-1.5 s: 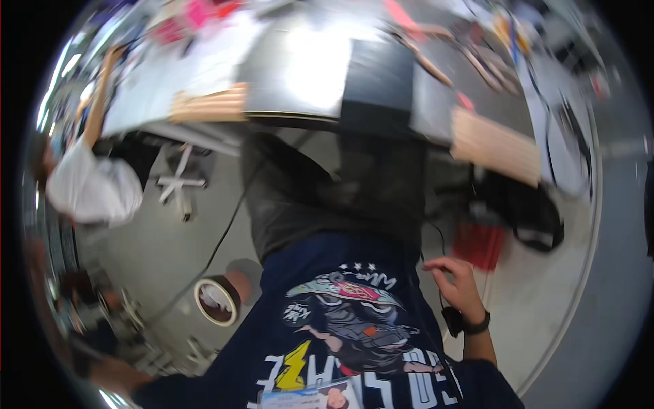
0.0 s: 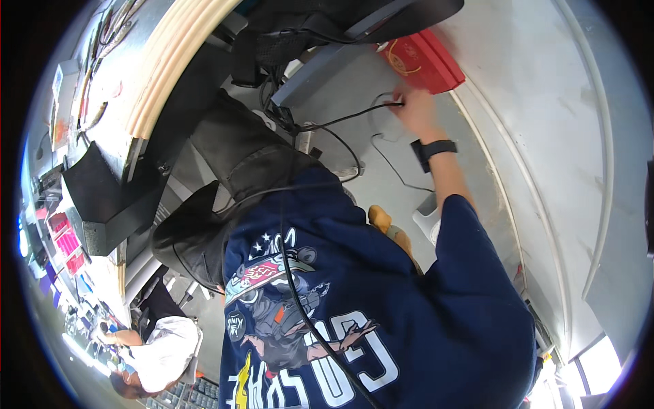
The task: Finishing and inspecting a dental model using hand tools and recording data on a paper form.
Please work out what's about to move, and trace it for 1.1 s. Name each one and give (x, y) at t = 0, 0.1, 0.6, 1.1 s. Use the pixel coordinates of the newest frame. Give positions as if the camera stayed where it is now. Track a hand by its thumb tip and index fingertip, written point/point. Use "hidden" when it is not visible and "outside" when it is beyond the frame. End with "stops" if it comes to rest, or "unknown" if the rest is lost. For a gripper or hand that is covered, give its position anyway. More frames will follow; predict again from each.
thin black cable: (358, 113) (375, 116) (416, 141) (451, 190)
left hand: (217, 295)/(198, 292) (218, 289)/(199, 285) (219, 273)/(204, 268) (209, 246)/(187, 220)
right hand: (393, 105)/(396, 100) (416, 109)/(418, 103) (513, 183)/(510, 180) (575, 198)/(564, 186)

